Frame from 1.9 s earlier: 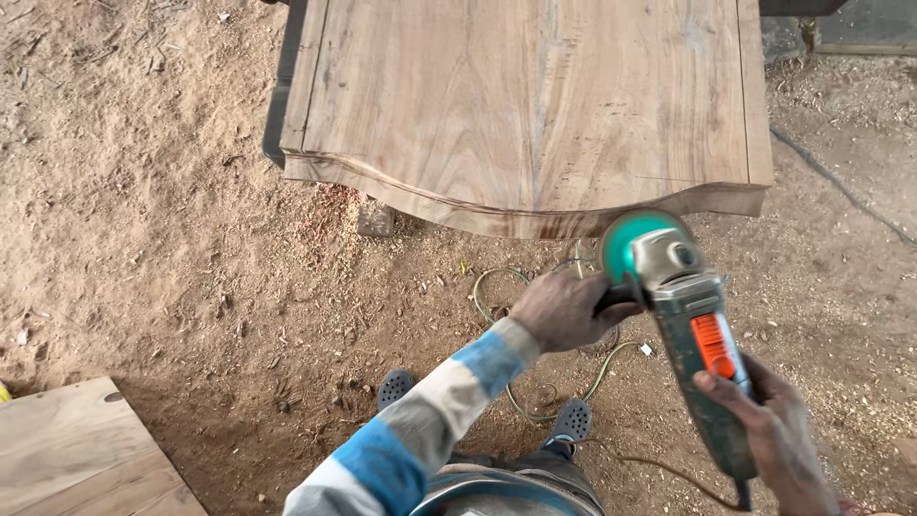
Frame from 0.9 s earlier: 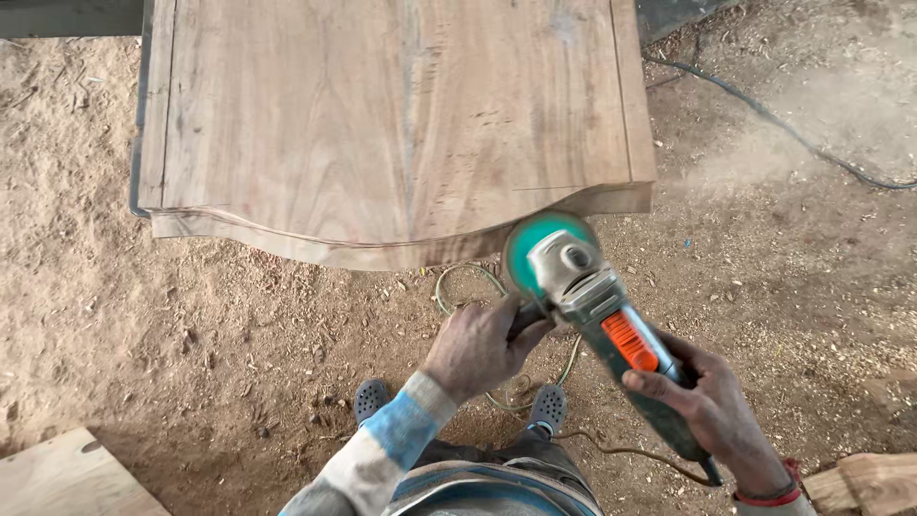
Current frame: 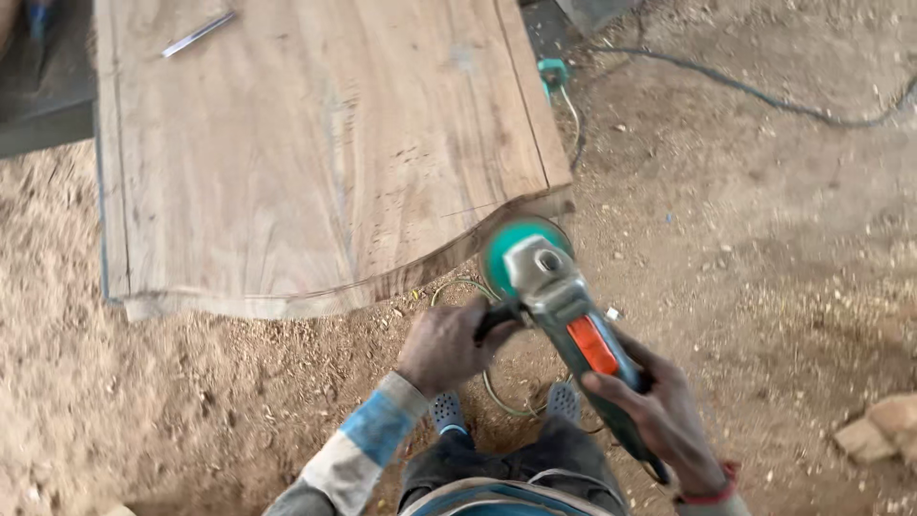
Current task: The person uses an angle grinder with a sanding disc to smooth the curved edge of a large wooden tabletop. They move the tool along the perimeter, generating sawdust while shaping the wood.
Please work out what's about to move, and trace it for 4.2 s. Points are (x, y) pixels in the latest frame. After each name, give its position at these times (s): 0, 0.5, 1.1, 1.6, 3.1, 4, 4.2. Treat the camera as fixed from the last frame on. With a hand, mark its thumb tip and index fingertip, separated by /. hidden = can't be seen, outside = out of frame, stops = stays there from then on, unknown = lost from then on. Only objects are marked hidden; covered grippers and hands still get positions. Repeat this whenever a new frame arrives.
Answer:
angle grinder with green sanding disc and orange switch: (570, 324) (554, 322) (558, 314) (546, 314) (568, 302) (567, 318) (592, 315)
left hand: (515, 325)/(487, 322) (501, 328)/(472, 326) (503, 320)/(471, 322) (495, 318)/(467, 321) (517, 311)/(485, 320) (512, 326)/(477, 330) (538, 322)/(503, 326)
right hand: (590, 381)/(607, 332) (573, 379)/(586, 336) (580, 371)/(595, 322) (571, 371)/(583, 324) (598, 361)/(611, 314) (592, 373)/(608, 323) (615, 371)/(631, 325)

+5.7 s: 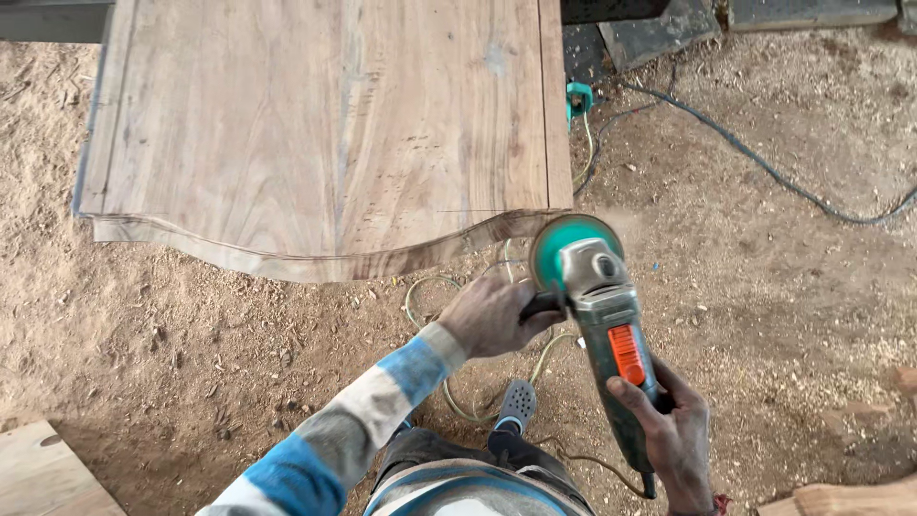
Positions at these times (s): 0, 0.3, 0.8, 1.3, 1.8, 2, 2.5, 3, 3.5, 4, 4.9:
angle grinder with green sanding disc and orange switch: (610, 327) (608, 336) (518, 331) (631, 322) (556, 330) (585, 337) (570, 338) (491, 345) (599, 328) (346, 354) (434, 352)
left hand: (559, 319)/(530, 307) (546, 331)/(529, 313) (463, 336)/(434, 334) (583, 307)/(555, 295) (505, 323)/(480, 313) (527, 327)/(494, 318) (514, 333)/(480, 325) (433, 354)/(404, 355) (530, 325)/(507, 319) (274, 359)/(262, 357) (367, 366)/(347, 373)
right hand: (618, 385)/(641, 354) (608, 400)/(620, 361) (530, 393)/(555, 338) (632, 382)/(643, 349) (558, 390)/(586, 342) (584, 397)/(605, 354) (571, 400)/(596, 355) (508, 406)/(534, 342) (615, 389)/(628, 349) (353, 414)/(394, 341) (452, 409)/(487, 348)

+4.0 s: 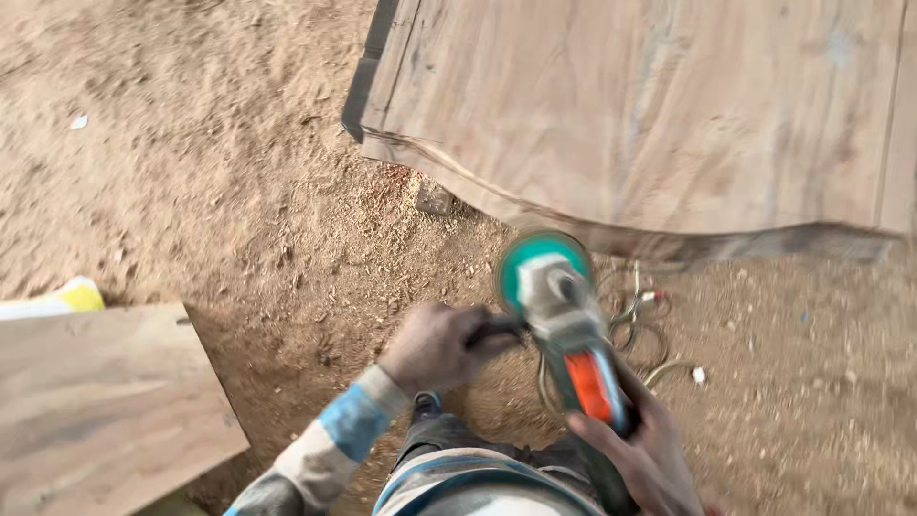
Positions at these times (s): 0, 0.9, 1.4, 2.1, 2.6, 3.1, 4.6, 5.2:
angle grinder with green sanding disc and orange switch: (573, 353) (657, 377) (761, 389) (859, 381) (837, 394) (445, 266) (512, 294) (471, 255)
left hand: (510, 338)/(487, 330) (596, 372)/(563, 371) (708, 391)/(664, 388) (821, 379)/(766, 366) (785, 387)/(729, 363) (391, 261)/(374, 263) (452, 266)/(443, 266) (413, 235)/(400, 236)
right hand: (573, 416)/(598, 349) (674, 443)/(691, 384) (784, 451)/(787, 393) (874, 444)/(868, 401) (804, 441)/(824, 404) (440, 323)/(481, 269) (497, 354)/(555, 322) (462, 314)/(515, 276)

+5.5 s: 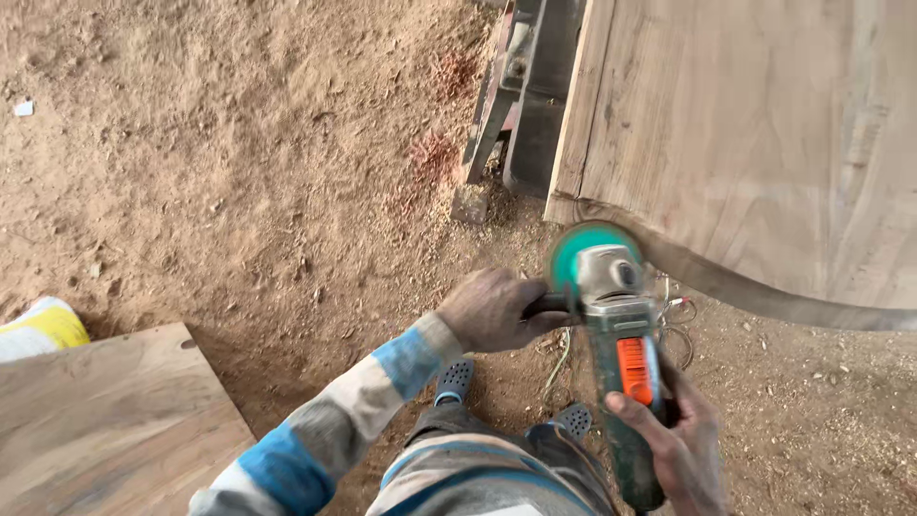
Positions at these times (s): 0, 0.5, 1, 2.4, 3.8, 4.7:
angle grinder with green sanding disc and orange switch: (622, 337) (591, 329) (578, 315) (637, 340) (548, 346) (637, 361)
left hand: (566, 321)/(538, 305) (536, 319)/(497, 311) (529, 306)/(491, 297) (579, 320)/(559, 304) (492, 324)/(466, 311) (583, 332)/(547, 319)
right hand: (616, 397)/(641, 346) (587, 391)/(618, 334) (578, 380)/(605, 326) (625, 399)/(654, 356) (540, 398)/(571, 344) (628, 414)/(660, 379)

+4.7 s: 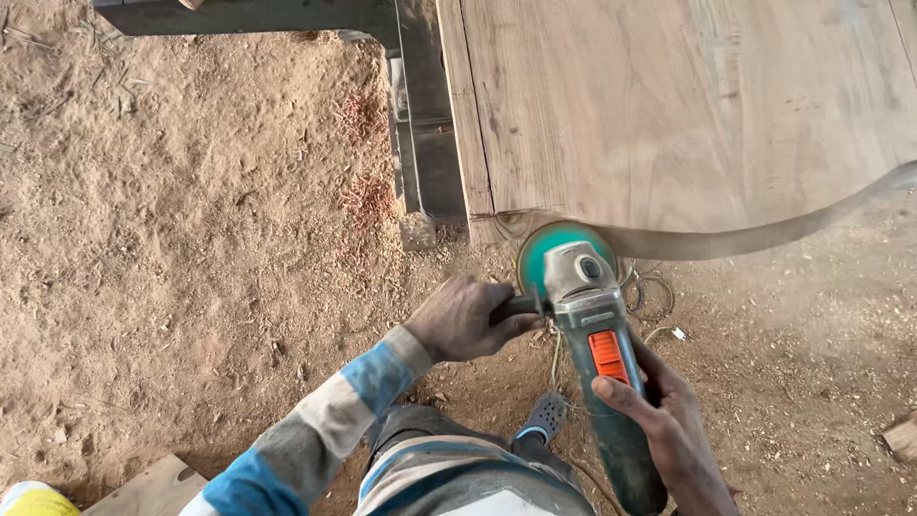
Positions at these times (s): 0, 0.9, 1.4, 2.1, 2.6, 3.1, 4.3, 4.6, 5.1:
angle grinder with green sanding disc and orange switch: (596, 334) (531, 313) (590, 328) (676, 346) (567, 335) (658, 362) (607, 343) (669, 355) (860, 325)
left hand: (537, 325)/(503, 323) (471, 312)/(434, 313) (531, 320)/(489, 322) (613, 327)/(582, 323) (509, 330)/(479, 323) (601, 344)/(565, 343) (549, 345)/(513, 343) (609, 348)/(571, 344) (814, 321)/(761, 320)
right hand: (603, 386)/(627, 340) (537, 363)/(556, 306) (603, 376)/(618, 329) (686, 389)/(701, 349) (573, 383)/(592, 325) (669, 413)/(681, 367) (622, 394)/(626, 324) (691, 404)/(691, 340) (882, 365)/(862, 321)

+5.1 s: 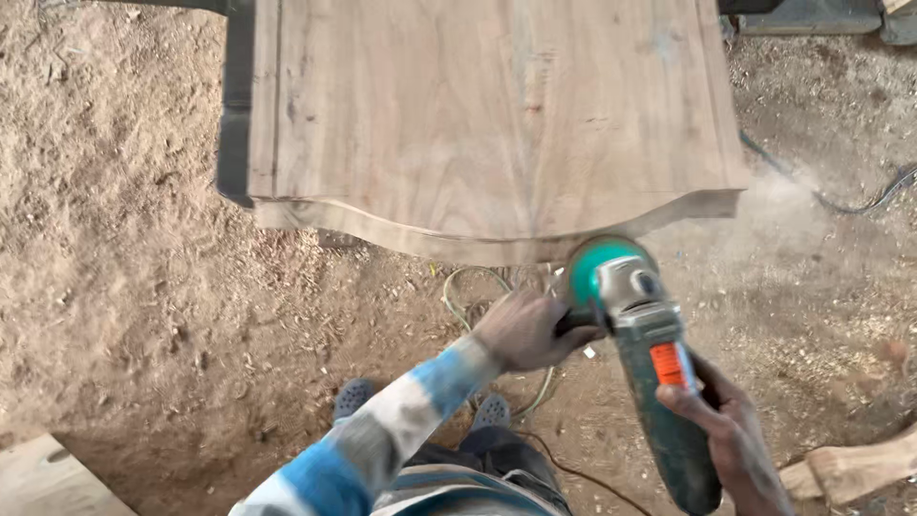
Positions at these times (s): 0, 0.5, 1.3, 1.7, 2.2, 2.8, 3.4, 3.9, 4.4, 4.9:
angle grinder with green sanding disc and orange switch: (652, 345) (568, 352) (370, 301) (443, 326) (578, 366) (415, 424) (381, 461) (385, 440) (340, 318) (307, 256)
left hand: (596, 336)/(562, 333) (502, 346)/(475, 345) (310, 303)/(284, 307) (378, 324)/(354, 326) (517, 343)/(488, 333) (336, 406)/(301, 393) (282, 471)/(253, 425) (287, 449)/(262, 416) (259, 310)/(225, 305) (237, 247)/(209, 251)
right hand: (667, 387)/(676, 345) (572, 397)/(581, 363) (361, 342)/(407, 292) (441, 370)/(481, 326) (581, 397)/(612, 363) (389, 453)/(424, 425) (352, 480)/(398, 446) (376, 505)/(420, 431) (325, 396)/(397, 334) (285, 320)/(358, 259)

